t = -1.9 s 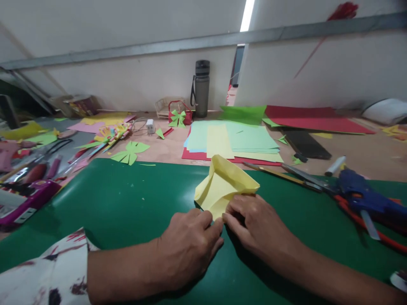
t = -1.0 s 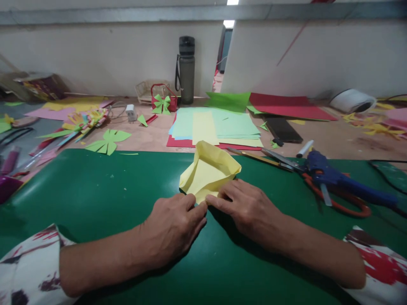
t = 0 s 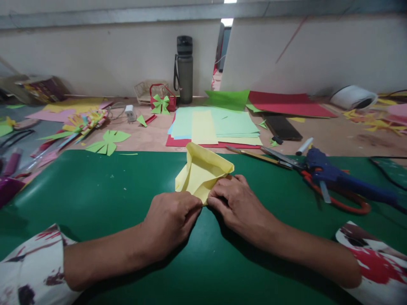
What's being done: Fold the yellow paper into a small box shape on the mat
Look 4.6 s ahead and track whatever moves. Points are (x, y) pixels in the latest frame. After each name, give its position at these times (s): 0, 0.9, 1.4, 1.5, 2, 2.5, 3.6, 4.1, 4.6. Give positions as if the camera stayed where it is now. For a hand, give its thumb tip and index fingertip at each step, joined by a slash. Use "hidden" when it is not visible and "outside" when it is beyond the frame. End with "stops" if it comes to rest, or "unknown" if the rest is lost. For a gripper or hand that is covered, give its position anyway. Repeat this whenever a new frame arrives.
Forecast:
left hand: (199, 207)/(196, 216) (200, 214)/(202, 213) (203, 218)/(200, 219) (203, 219)/(200, 220) (203, 219)/(200, 218) (203, 220)/(198, 220) (204, 220)/(202, 212) (199, 208)/(194, 198) (200, 194)/(197, 199)
right hand: (209, 197)/(212, 208) (209, 195)/(213, 203) (216, 194)/(217, 201) (216, 198)/(214, 204) (225, 213)/(216, 209) (235, 213)/(221, 205) (228, 209)/(211, 203) (218, 201)/(215, 200) (225, 185)/(205, 177)

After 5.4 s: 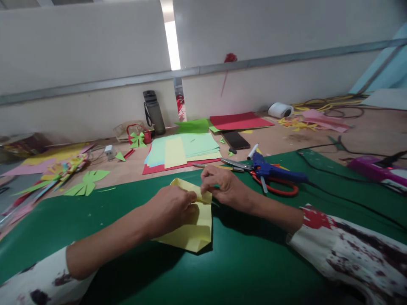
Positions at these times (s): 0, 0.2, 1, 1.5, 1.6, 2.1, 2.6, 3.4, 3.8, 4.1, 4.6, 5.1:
folded yellow paper: (190, 220) (192, 219) (181, 217) (180, 211) (180, 210) (181, 213) (192, 213) (190, 219) (198, 223) (199, 225) (203, 229) (201, 230)
left hand: (190, 206)/(189, 211) (190, 202)/(193, 193) (195, 200)/(190, 207) (193, 199)/(194, 205) (193, 199)/(193, 204) (197, 199)/(202, 192) (194, 197)/(192, 199) (180, 189)/(170, 199) (187, 192)/(182, 205) (188, 194)/(188, 206) (190, 200)/(194, 208) (191, 200)/(193, 210)
right hand: (208, 188)/(203, 197) (208, 189)/(204, 193) (204, 202)/(199, 187) (204, 205)/(195, 188) (204, 204)/(194, 188) (200, 211)/(194, 179) (207, 190)/(202, 194) (196, 184)/(188, 179) (198, 185)/(194, 180) (200, 187)/(190, 184) (204, 191)/(196, 195) (201, 197)/(198, 198)

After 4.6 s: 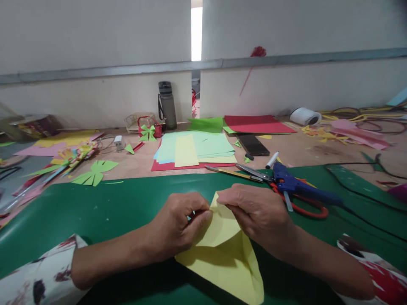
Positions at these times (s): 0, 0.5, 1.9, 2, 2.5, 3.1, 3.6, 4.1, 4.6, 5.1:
folded yellow paper: (223, 252) (220, 253) (226, 259) (226, 260) (226, 261) (227, 264) (223, 264) (224, 265) (225, 269) (235, 277)
left hand: (207, 212)/(209, 222) (208, 213)/(209, 224) (211, 217)/(214, 222) (211, 217)/(213, 223) (210, 217)/(210, 226) (213, 218)/(213, 228) (212, 219)/(212, 230) (211, 221)/(213, 232) (210, 222)/(213, 233) (213, 226)/(217, 238)
right hand: (225, 205)/(216, 209) (221, 211)/(217, 213) (221, 214)/(218, 219) (222, 214)/(218, 220) (220, 213)/(219, 222) (224, 210)/(221, 220) (223, 214)/(219, 225) (223, 213)/(219, 223) (218, 216)/(222, 226) (221, 219)/(223, 230)

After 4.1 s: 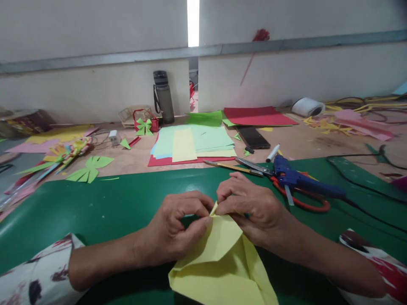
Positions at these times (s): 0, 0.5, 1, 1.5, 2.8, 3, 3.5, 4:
folded yellow paper: (222, 264) (223, 268) (234, 278) (243, 272) (198, 239) (198, 240) (198, 241) (198, 245)
left hand: (208, 218)/(211, 229) (208, 219)/(211, 230) (211, 223)/(215, 237) (212, 226)/(218, 239) (200, 192)/(201, 193) (201, 192)/(202, 194) (200, 195)/(201, 194) (199, 196)/(203, 198)
right hand: (222, 209)/(218, 220) (216, 213)/(220, 223) (220, 216)/(222, 227) (216, 213)/(223, 218) (205, 185)/(212, 197) (204, 186)/(212, 197) (210, 190)/(214, 201) (212, 191)/(217, 202)

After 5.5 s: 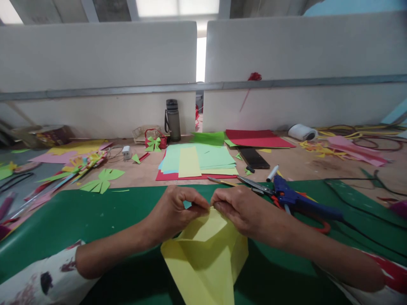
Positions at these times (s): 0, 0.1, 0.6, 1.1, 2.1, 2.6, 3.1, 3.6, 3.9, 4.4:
folded yellow paper: (206, 253) (207, 254) (208, 256) (209, 256) (206, 260) (211, 262) (216, 264) (218, 258) stops
left hand: (205, 210)/(210, 212) (206, 211)/(211, 212) (201, 213)/(206, 217) (200, 213)/(205, 217) (198, 212)/(205, 217) (200, 212)/(205, 217) (200, 211)/(206, 216) (210, 218)/(211, 214) (211, 214)/(209, 215) (214, 210)/(210, 213)
right hand: (217, 203)/(221, 214) (218, 204)/(222, 215) (218, 205)/(223, 215) (218, 207)/(223, 216) (213, 214)/(218, 222) (214, 215)/(212, 214) (213, 213)/(214, 218) (219, 206)/(222, 216) (221, 205)/(222, 214) (223, 204)/(219, 205)

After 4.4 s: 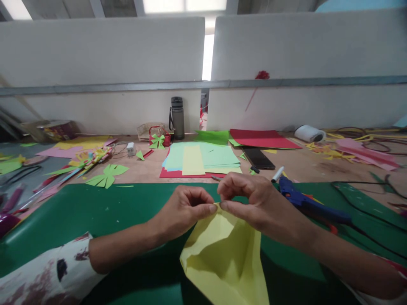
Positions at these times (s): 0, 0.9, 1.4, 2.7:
folded yellow paper: (224, 256) (220, 259) (212, 253) (211, 247)
right hand: (229, 203)/(225, 203) (222, 207)/(221, 215) (221, 203)/(222, 209) (223, 209)/(226, 218)

